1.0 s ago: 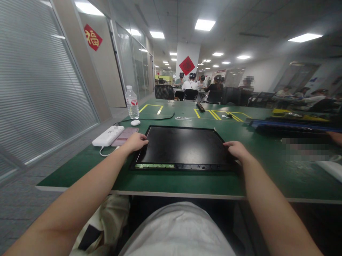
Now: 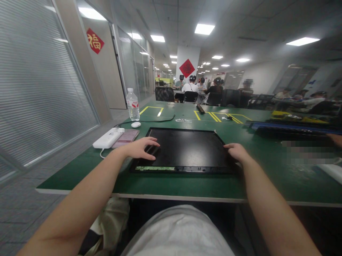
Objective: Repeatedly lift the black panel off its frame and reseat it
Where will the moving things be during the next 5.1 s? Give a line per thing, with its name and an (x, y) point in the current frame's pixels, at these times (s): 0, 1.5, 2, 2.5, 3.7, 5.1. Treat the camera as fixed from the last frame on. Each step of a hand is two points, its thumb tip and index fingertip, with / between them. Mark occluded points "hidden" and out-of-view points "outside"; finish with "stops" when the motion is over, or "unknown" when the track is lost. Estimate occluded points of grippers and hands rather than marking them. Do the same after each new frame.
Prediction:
left hand: (155, 159)/(160, 147) (149, 161)/(163, 147) (154, 155)/(159, 144) (146, 145)/(152, 143) (145, 145)/(151, 141) (154, 141)/(154, 135)

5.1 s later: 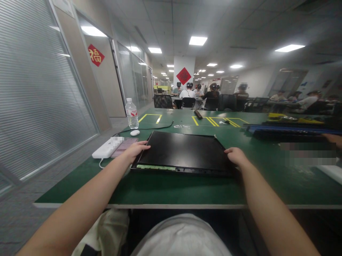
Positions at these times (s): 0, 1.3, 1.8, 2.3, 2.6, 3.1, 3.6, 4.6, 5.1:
black flat display panel: (184, 150) (183, 147) (184, 143) (187, 138) (187, 140) (215, 134) (237, 139) (245, 143) (244, 143)
left hand: (152, 149)/(152, 142) (155, 144)/(154, 137) (154, 141)/(153, 131) (143, 135)/(145, 130) (147, 136)/(148, 133) (148, 149)/(148, 145) (143, 153)/(150, 147) stops
right hand: (228, 157)/(223, 153) (227, 156)/(223, 153) (226, 147)/(225, 150) (231, 134)/(224, 135) (231, 138)/(226, 141) (244, 139)/(245, 138) (254, 142)/(259, 144) (247, 148)/(254, 147) (245, 150)/(248, 145)

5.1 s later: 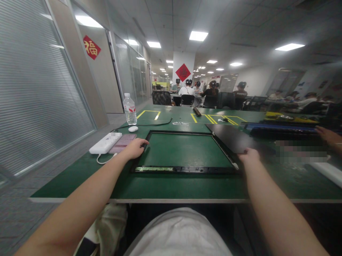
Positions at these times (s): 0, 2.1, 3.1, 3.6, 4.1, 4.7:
black flat display panel: (242, 140) (192, 135) (188, 138) (187, 141) stops
left hand: (142, 149)/(149, 145) (147, 136)/(149, 132) (152, 143)/(147, 136) (152, 147)/(148, 138) (154, 149)/(150, 137) (154, 150)/(150, 138)
right hand: (242, 148)/(245, 143) (233, 138)/(233, 134) (223, 142)/(223, 139) (221, 144)/(220, 142) stops

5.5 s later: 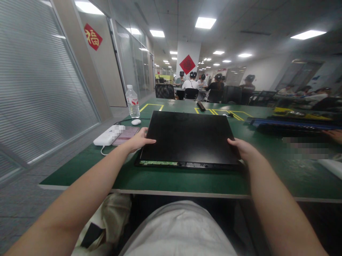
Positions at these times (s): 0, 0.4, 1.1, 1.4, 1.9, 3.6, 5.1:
right hand: (224, 140)/(223, 139) (224, 141)/(223, 139) (224, 140)/(222, 139) (223, 140)/(223, 140) (224, 142)/(224, 140) (230, 143)/(230, 138) (229, 137)/(230, 139)

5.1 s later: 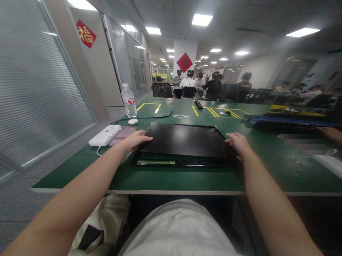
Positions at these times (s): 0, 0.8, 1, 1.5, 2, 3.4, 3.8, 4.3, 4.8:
left hand: (155, 141)/(154, 136) (154, 142)/(153, 135) (154, 142)/(153, 135) (154, 142)/(153, 135) (154, 141)/(152, 135) (153, 141)/(149, 137) (152, 143)/(150, 140) (151, 143)/(149, 142) (153, 150)/(155, 138)

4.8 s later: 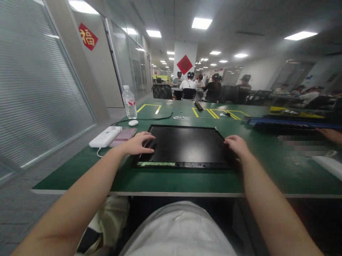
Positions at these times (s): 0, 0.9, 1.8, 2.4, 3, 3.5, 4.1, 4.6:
left hand: (153, 151)/(155, 139) (151, 160)/(162, 145) (154, 149)/(156, 141) (144, 145)/(150, 141) (143, 143)/(149, 140) (143, 143)/(149, 137) (145, 143)/(152, 131) (149, 138)/(149, 129)
right hand: (225, 142)/(225, 140) (225, 142)/(224, 141) (225, 142)/(224, 141) (227, 147)/(223, 144) stops

